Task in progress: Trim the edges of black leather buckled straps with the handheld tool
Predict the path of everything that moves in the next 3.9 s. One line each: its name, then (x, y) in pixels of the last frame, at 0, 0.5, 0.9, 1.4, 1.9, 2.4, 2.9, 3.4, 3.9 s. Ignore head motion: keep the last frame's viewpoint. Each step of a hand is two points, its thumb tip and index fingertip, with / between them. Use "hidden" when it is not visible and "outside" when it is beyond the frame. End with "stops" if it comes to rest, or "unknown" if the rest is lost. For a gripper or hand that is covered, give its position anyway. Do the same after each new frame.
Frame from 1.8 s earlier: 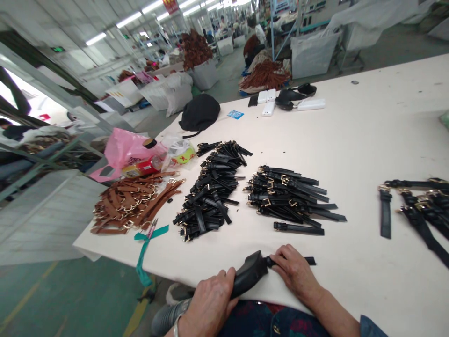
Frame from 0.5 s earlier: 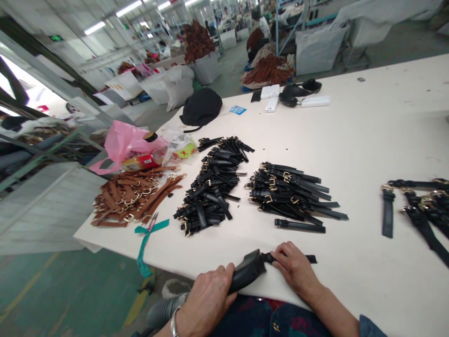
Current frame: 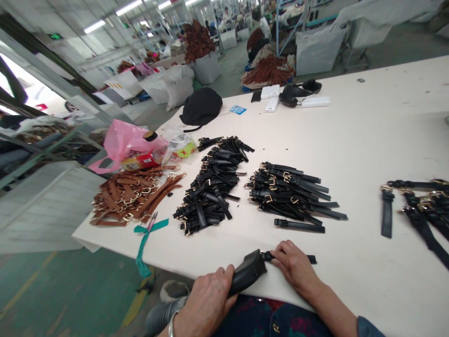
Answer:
black handheld electric trimmer: (246, 272) (250, 274) (251, 274) (255, 274) (262, 276) (255, 276) (250, 278) (229, 258) (232, 261)
left hand: (232, 297)/(233, 283) (236, 296)/(238, 278) (237, 297)/(241, 281) (238, 294)/(241, 279) (244, 300)/(245, 283) (239, 299)/(240, 284) (235, 301)/(239, 283) (222, 274)/(218, 269) (224, 279)/(219, 275)

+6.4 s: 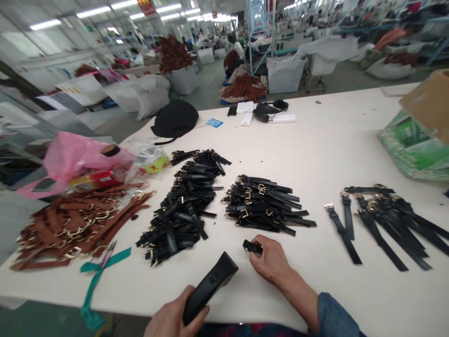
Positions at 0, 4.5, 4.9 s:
black leather buckled strap: (255, 248) hidden (259, 268)

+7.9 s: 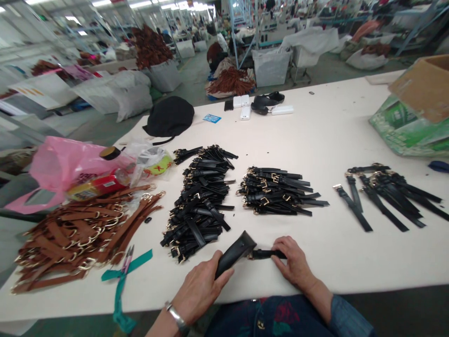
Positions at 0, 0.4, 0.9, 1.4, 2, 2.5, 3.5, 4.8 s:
black handheld electric trimmer: (234, 255) (254, 256) (231, 263) (235, 280) (229, 276) (228, 282) (227, 287) (228, 289)
black leather buckled strap: (272, 254) (278, 253) (275, 258) (279, 264) (279, 265) (281, 264) (285, 262) (300, 261)
left hand: (231, 270)/(226, 260) (247, 273)/(242, 264) (225, 280)/(220, 270) (228, 301)/(226, 284) (222, 296)/(220, 284) (221, 305)/(219, 289) (222, 312)/(220, 297) (223, 314)/(220, 296)
right hand: (276, 257)/(273, 253) (276, 256)/(274, 252) (277, 258)/(274, 259) (274, 266)/(274, 268) (266, 276)/(260, 270) (264, 271)/(260, 272) (269, 269)/(269, 271) (279, 271)/(273, 273)

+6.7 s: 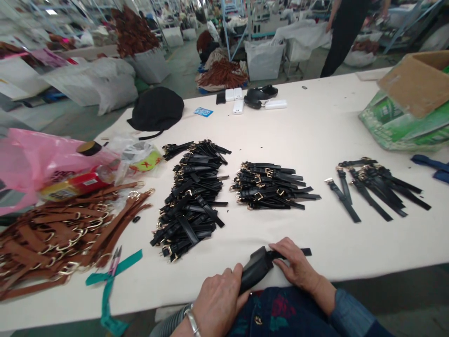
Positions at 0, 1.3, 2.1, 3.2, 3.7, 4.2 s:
black handheld electric trimmer: (254, 270) (245, 267) (244, 267) (266, 256) (248, 264) (246, 264)
left hand: (246, 290)/(242, 273) (240, 287)/(235, 275) (240, 287)/(235, 274) (261, 272)/(254, 262) (242, 283)/(236, 272) (242, 282)/(235, 273)
right hand: (278, 260)/(269, 246) (285, 261)/(279, 251) stops

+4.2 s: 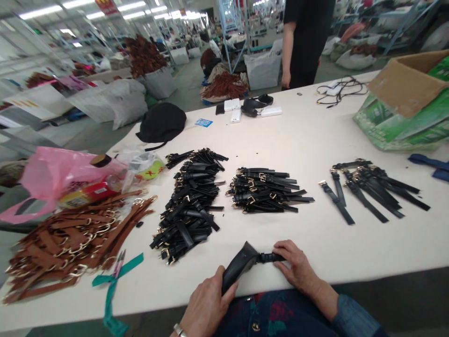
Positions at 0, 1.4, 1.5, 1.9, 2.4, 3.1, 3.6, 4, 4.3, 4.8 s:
black handheld electric trimmer: (238, 266) hidden hidden hidden (233, 273) (229, 280) (227, 279) (234, 271) (234, 269) (252, 259)
black leather buckled strap: (277, 257) (323, 213) (332, 206) hidden hidden hidden hidden hidden hidden hidden
black leather buckled strap: hidden (272, 208) (272, 208) (278, 203) (286, 229) (268, 251) (269, 253) (269, 254) (271, 255) (278, 253)
right hand: (279, 262)/(273, 253) (319, 216)/(319, 205) (328, 207)/(329, 197) (294, 204)/(291, 199) (288, 231)/(285, 226) (263, 250)/(262, 253) (252, 250)/(262, 255) (269, 259)/(261, 253) (277, 260)/(269, 251) (276, 258)/(271, 247)

